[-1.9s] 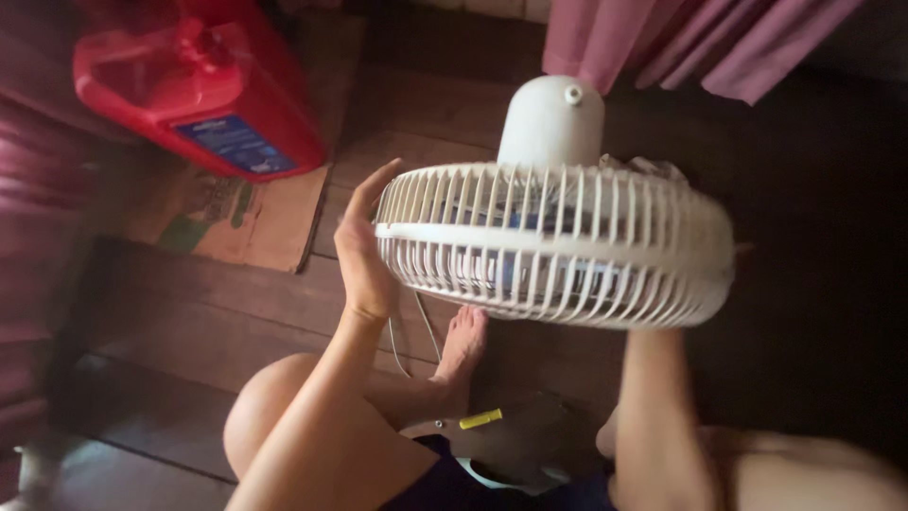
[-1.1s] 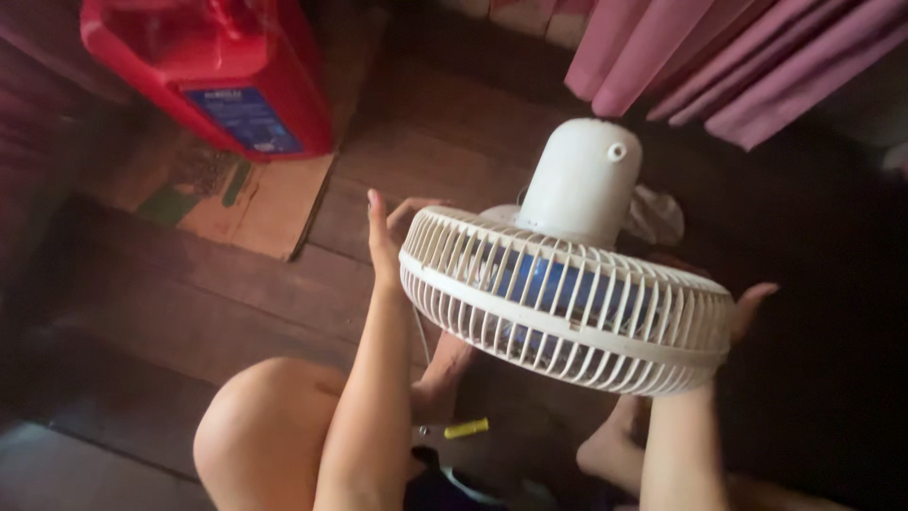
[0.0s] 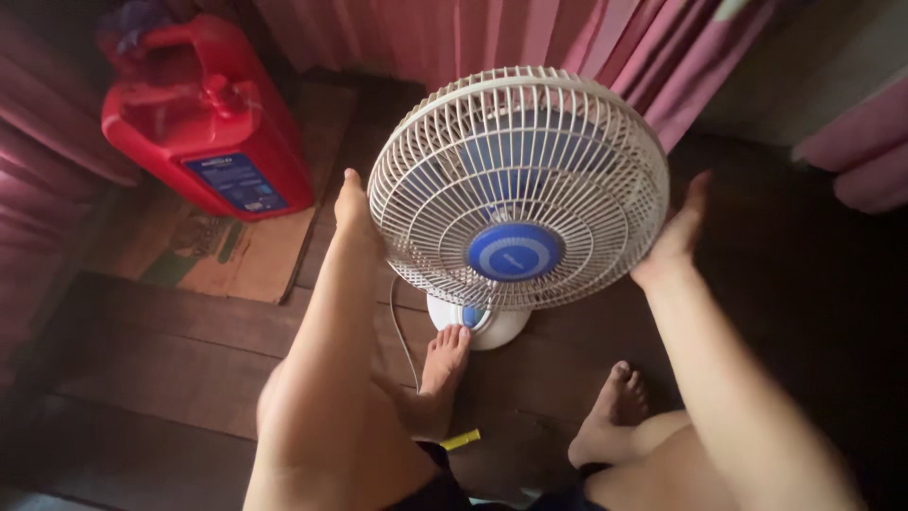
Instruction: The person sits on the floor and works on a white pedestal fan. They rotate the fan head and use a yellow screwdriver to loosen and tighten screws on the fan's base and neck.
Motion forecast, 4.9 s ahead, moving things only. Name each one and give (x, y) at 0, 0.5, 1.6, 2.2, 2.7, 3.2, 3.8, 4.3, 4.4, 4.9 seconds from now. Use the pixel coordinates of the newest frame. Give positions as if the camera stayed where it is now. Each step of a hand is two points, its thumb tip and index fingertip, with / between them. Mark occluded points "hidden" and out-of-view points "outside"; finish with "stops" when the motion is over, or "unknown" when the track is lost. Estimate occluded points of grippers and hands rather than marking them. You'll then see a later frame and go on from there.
white electric fan with blue blades: (514, 206) (515, 189) (519, 171) (524, 191) (520, 200) (518, 226) (532, 189) (485, 163) (463, 163) (440, 162)
left hand: (350, 173)/(384, 186) (336, 120)/(385, 112) (366, 76)/(387, 134) (366, 115)/(395, 128) (427, 219)/(395, 147) (420, 287)/(388, 181) (443, 197)/(407, 169) (392, 131)/(452, 135) (369, 129)/(439, 126) (329, 146)/(392, 141)
right hand: (703, 181)/(632, 166) (633, 163)/(645, 118) (645, 159)/(654, 119) (638, 199)/(662, 124) (635, 205)/(653, 126) (622, 277)/(650, 155) (603, 244)/(694, 202) (479, 289)/(494, 198) (486, 280)/(488, 190) (561, 232)/(567, 191)

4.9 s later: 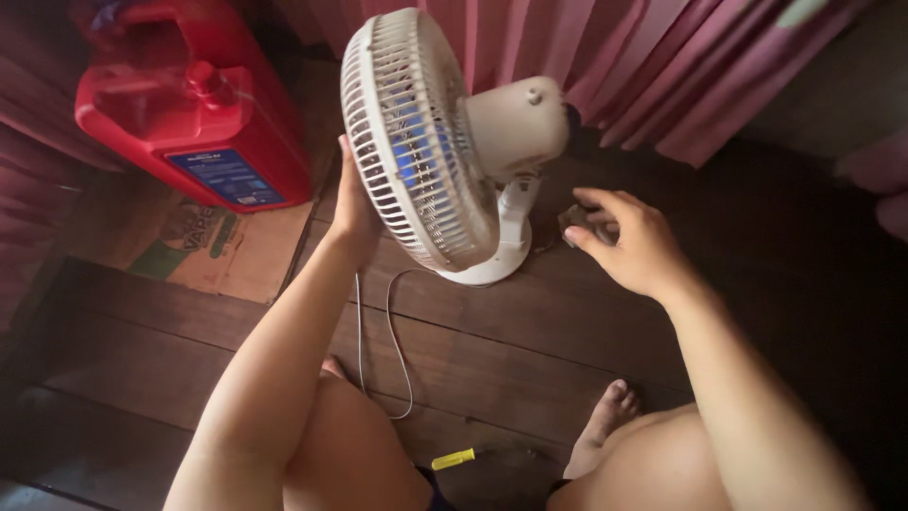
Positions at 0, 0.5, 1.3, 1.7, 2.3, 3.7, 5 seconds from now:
white electric fan with blue blades: (451, 159) (448, 142) (445, 166) (443, 138) (443, 138) (436, 159) (467, 173)
left hand: (339, 138)/(403, 134) (420, 180)/(325, 127) (372, 193)/(303, 144) (366, 239)/(355, 215) (369, 228)/(361, 214) (481, 264)/(472, 194) (382, 159)/(310, 132)
right hand: (571, 233)/(578, 191) (584, 241)/(590, 210) (575, 263)/(571, 226) (572, 254)/(563, 223) (571, 198)/(579, 176) (520, 140)/(545, 113) (545, 190)/(537, 185)

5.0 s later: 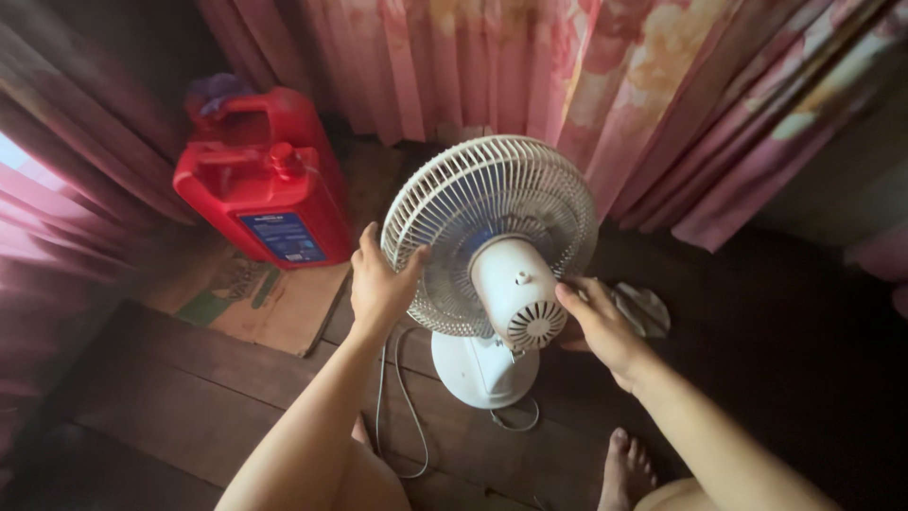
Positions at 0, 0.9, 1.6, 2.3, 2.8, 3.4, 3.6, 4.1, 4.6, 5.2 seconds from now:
white electric fan with blue blades: (497, 273) (515, 258) (496, 271) (502, 256) (508, 252) (542, 258) (558, 267) (553, 269) (554, 263) (551, 272)
left hand: (424, 253)/(367, 226) (447, 262)/(395, 229) (513, 289)/(489, 281) (544, 304)/(500, 295) (557, 294)/(489, 289) (531, 302)/(486, 265) (530, 310)/(501, 265) (500, 270)/(502, 261) (445, 290)/(448, 271) (560, 340)/(506, 255)
right hand: (565, 291)/(559, 285) (575, 279)/(549, 286) (562, 286)/(569, 277) (580, 297)/(573, 274) (595, 333)/(590, 283) (651, 298)/(676, 270) (659, 292)/(692, 263) (647, 305)/(688, 264) (648, 297)/(687, 257) (540, 285)/(556, 269)

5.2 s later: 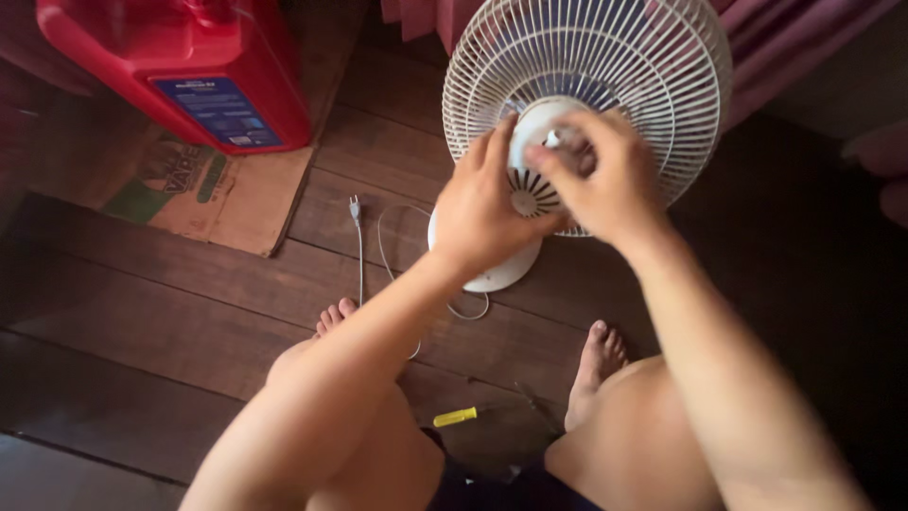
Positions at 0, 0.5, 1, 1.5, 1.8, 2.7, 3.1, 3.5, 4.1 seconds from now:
white electric fan with blue blades: (567, 131) (566, 127) (573, 128) (575, 128) (576, 129) (591, 178) (534, 205) (518, 200) (505, 198)
left hand: (561, 220)/(502, 112) (567, 218)/(518, 127) (531, 235)/(535, 124) (515, 232)/(532, 127) (518, 230)/(482, 138) (530, 103)/(480, 65) (526, 112)/(474, 53) (529, 251)/(498, 134) (543, 289)/(562, 200)
right hand: (543, 153)/(563, 132) (544, 134)/(568, 123) (591, 165)/(583, 123) (590, 205)/(608, 131) (706, 116)/(773, 60) (663, 308)/(643, 252) (537, 421)/(539, 321) (486, 405)/(473, 315) (520, 254)/(482, 225)

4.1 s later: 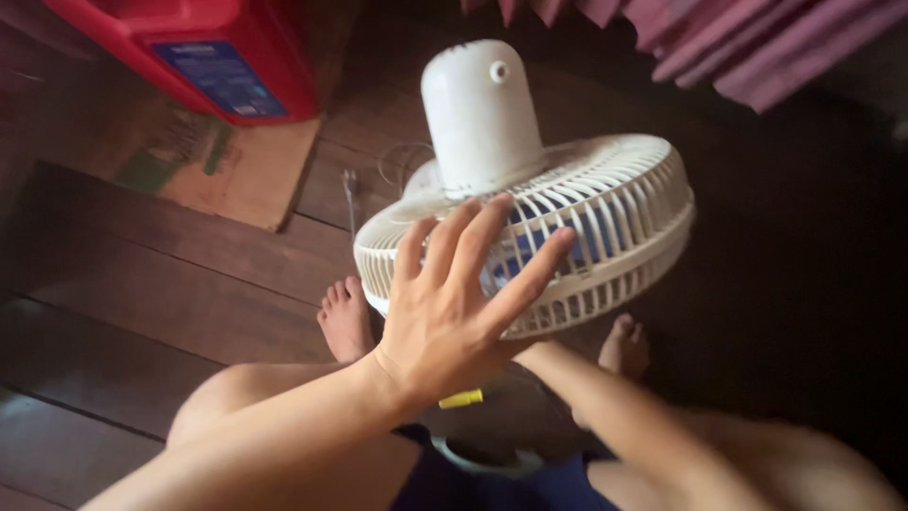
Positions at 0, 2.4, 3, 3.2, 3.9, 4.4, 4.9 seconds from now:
white electric fan with blue blades: (511, 210) (501, 114) (507, 116) (514, 122) (508, 116) (534, 132) (535, 161)
right hand: (528, 269)/(489, 230) (494, 278)/(501, 242) (494, 269)/(501, 240) (492, 265)/(505, 252) (498, 287)/(503, 251) (521, 323)/(531, 292) (528, 304)/(545, 270)

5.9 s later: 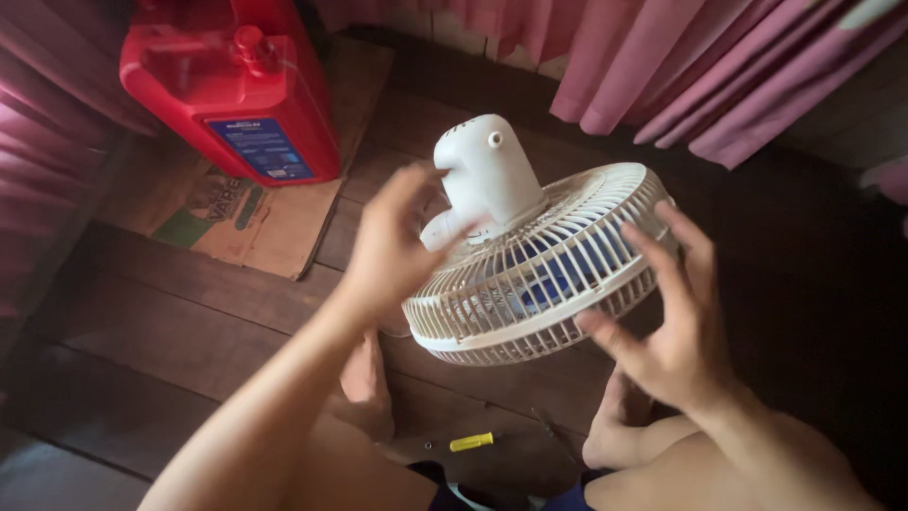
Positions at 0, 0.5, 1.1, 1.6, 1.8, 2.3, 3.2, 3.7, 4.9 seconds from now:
white electric fan with blue blades: (525, 244) (531, 242) (574, 230) (575, 226) (592, 208) (598, 215) (592, 208) stops
left hand: (484, 230)/(460, 162) (488, 158)/(488, 111) (517, 195)/(500, 132) (519, 178)/(497, 147) (527, 184)/(490, 150) (533, 195)/(509, 149) (532, 288)/(508, 190) (519, 306)/(517, 195) (442, 211)/(440, 186)
right hand: (579, 317)/(629, 227) (531, 390)/(542, 321) (633, 364)/(647, 312) (569, 358)/(630, 251) (630, 341)/(716, 212) (609, 322)/(750, 223) (638, 259)/(738, 146) (671, 242)/(718, 140) (656, 237)/(661, 242)

